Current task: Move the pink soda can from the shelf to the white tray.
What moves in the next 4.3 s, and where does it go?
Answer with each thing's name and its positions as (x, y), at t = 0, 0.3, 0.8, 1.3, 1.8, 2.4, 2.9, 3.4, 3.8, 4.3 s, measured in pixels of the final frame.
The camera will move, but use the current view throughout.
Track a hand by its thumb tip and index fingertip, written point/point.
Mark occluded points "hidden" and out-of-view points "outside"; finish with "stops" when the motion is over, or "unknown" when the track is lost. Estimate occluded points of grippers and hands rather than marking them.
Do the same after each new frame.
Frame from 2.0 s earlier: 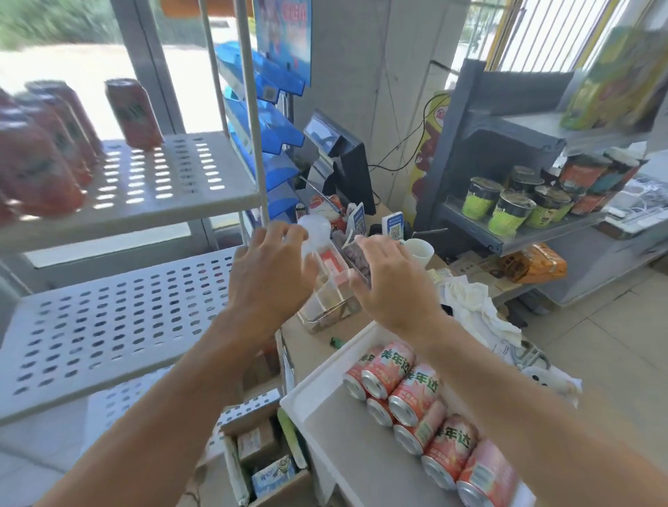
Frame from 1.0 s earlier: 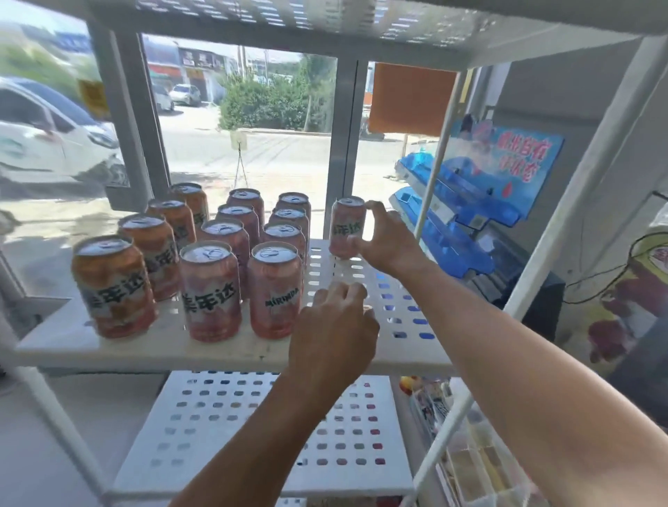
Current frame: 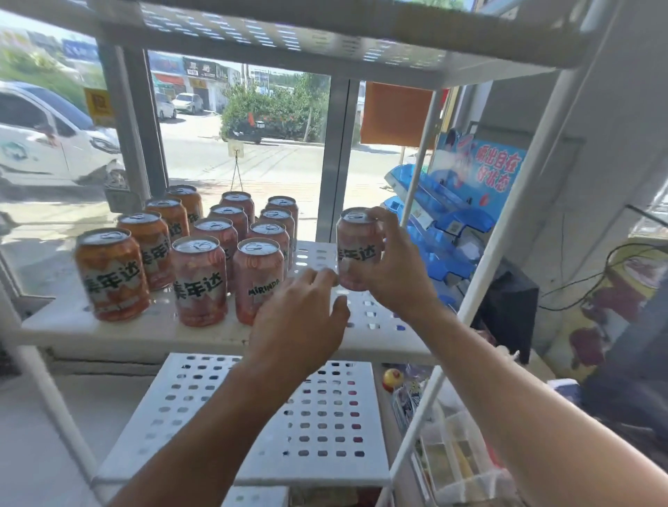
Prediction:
pink soda can: (359, 249) (417, 311) outside outside outside outside stops
pink soda can: (258, 279) (258, 279) (258, 279) (258, 279) (258, 279) (258, 279) (258, 279) (258, 279) (251, 281) (285, 292)
left hand: (341, 288)/(334, 273) (373, 327)/(363, 308) outside/(562, 504) outside outside outside (470, 480)/(447, 435) (222, 328)/(214, 317) (195, 286)/(191, 271) (219, 282)/(221, 264)
right hand: (345, 264)/(363, 215) (405, 335)/(433, 264) outside outside outside outside outside/(557, 447) (264, 324)/(291, 255) (221, 292)/(264, 249) (285, 300)/(327, 252)

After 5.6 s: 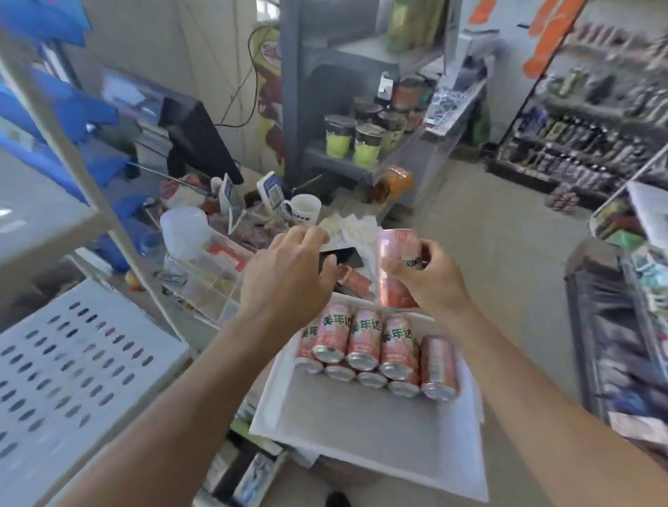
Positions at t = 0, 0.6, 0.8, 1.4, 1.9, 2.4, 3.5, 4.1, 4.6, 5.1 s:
pink soda can: (400, 268) (432, 345) (433, 345) (436, 347) (429, 346) stops
pink soda can: outside outside outside outside outside outside outside outside (242, 302) (317, 397)
left hand: (333, 250)/(325, 231) (394, 271)/(386, 259) (394, 268)/(388, 255) (370, 258)/(360, 246) (289, 221)/(276, 214) outside unknown
right hand: (378, 262)/(400, 247) (418, 328)/(430, 337) (434, 320)/(435, 337) (418, 304)/(432, 310) (335, 235)/(339, 207) (85, 198)/(62, 128) outside outside (222, 311)/(256, 243) (310, 395)/(326, 359)

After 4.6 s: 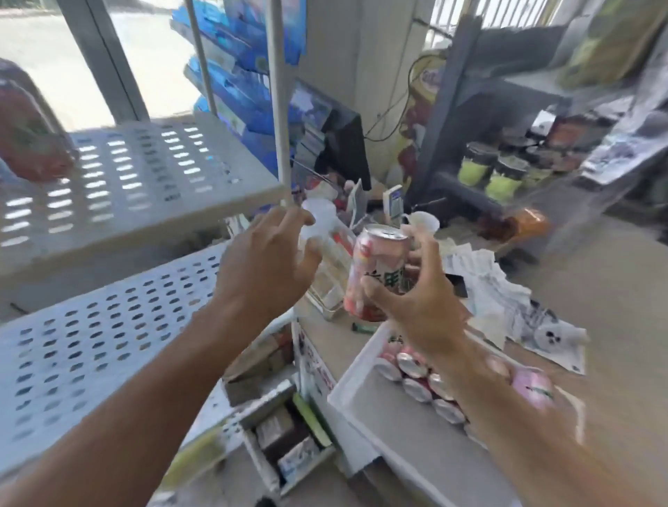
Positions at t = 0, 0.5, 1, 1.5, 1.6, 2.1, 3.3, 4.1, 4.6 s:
pink soda can: (378, 274) (395, 396) (372, 397) (370, 394) (371, 393) (379, 399) stops
pink soda can: (31, 131) (31, 131) (31, 131) (31, 131) (31, 131) (31, 131) (31, 131) (57, 121) (245, 169)
left hand: (312, 237)/(307, 220) (380, 294)/(375, 278) (366, 308)/(363, 300) (368, 312)/(362, 301) (367, 309)/(360, 298) (320, 280)/(311, 269) (45, 185)/(32, 166) (53, 176)/(50, 165) (183, 192)/(174, 178)
right hand: (356, 278)/(396, 232) (388, 392)/(411, 367) (366, 383)/(383, 389) (376, 389)/(380, 391) (380, 388)/(381, 394) (361, 318)/(365, 287) (9, 132)/outside (23, 124)/(24, 74) (216, 163)/(225, 113)

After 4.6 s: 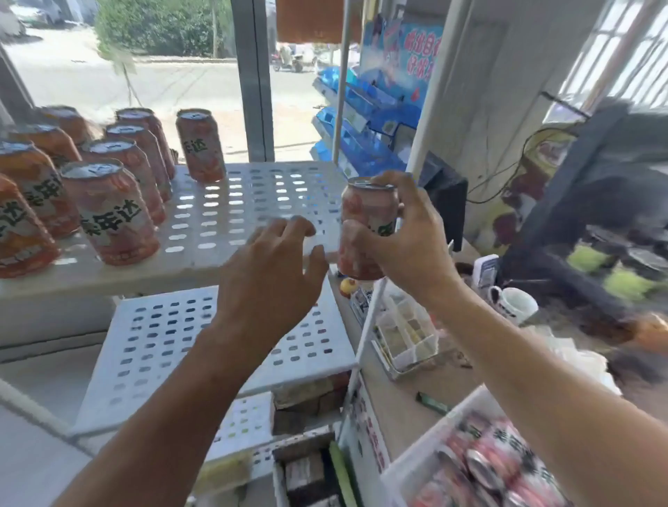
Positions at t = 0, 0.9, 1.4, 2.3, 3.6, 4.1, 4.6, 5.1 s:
pink soda can: (367, 229) outside outside outside hidden hidden hidden hidden
pink soda can: (200, 145) (200, 145) (200, 145) (200, 145) (200, 145) (192, 143) (243, 127) (336, 201)
left hand: (317, 243)/(310, 228) (525, 454)/(511, 428) (513, 453)/(498, 428) (479, 422)/(466, 402) (224, 214)/(218, 200) (230, 203)/(226, 194) (234, 191)/(231, 181) (290, 227)/(286, 219)
right hand: (350, 223)/(370, 183) outside outside outside (204, 167)/(214, 129) (182, 152)/(193, 112) (238, 135)/(255, 82) (335, 217)/(362, 169)

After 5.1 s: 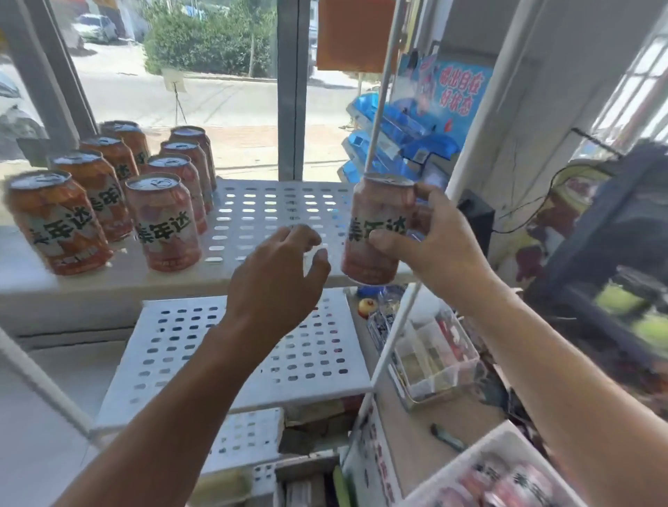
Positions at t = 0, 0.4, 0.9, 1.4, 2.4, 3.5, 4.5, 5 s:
pink soda can: (377, 229) (529, 440) outside outside stops
pink soda can: (164, 222) hidden hidden hidden hidden (137, 221) (396, 330) outside
left hand: (328, 249)/(324, 241) (458, 359)/(448, 348) (545, 467)/(533, 455) (542, 481)/(531, 471) (446, 431)/(436, 420) (127, 264)/(128, 261) (333, 303)/(331, 294) (533, 420)/(523, 407)
right hand: (374, 243)/(401, 199) (536, 454)/(526, 418) outside outside outside/(500, 478) (120, 231)/(150, 168) (382, 331)/(424, 282) outside/(632, 475)

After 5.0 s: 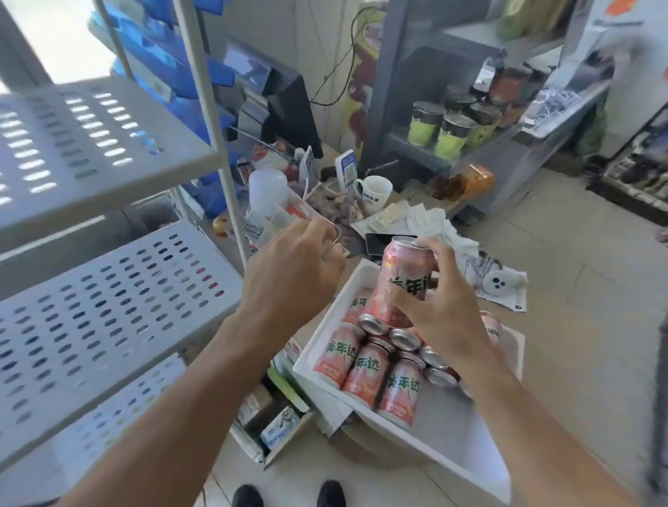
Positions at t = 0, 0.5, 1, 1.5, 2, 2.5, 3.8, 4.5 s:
pink soda can: (402, 281) (450, 382) (440, 404) (437, 410) (443, 411) (460, 411) hidden hidden
left hand: (342, 241)/(336, 236) (423, 299)/(413, 291) (426, 330)/(417, 324) (433, 337)/(425, 330) (436, 333)/(427, 326) (394, 271)/(385, 267) outside outside
right hand: (390, 292)/(415, 245) (431, 381)/(450, 344) (422, 400)/(442, 373) (424, 399)/(447, 379) (434, 383)/(443, 380) (405, 276)/(412, 255) outside outside

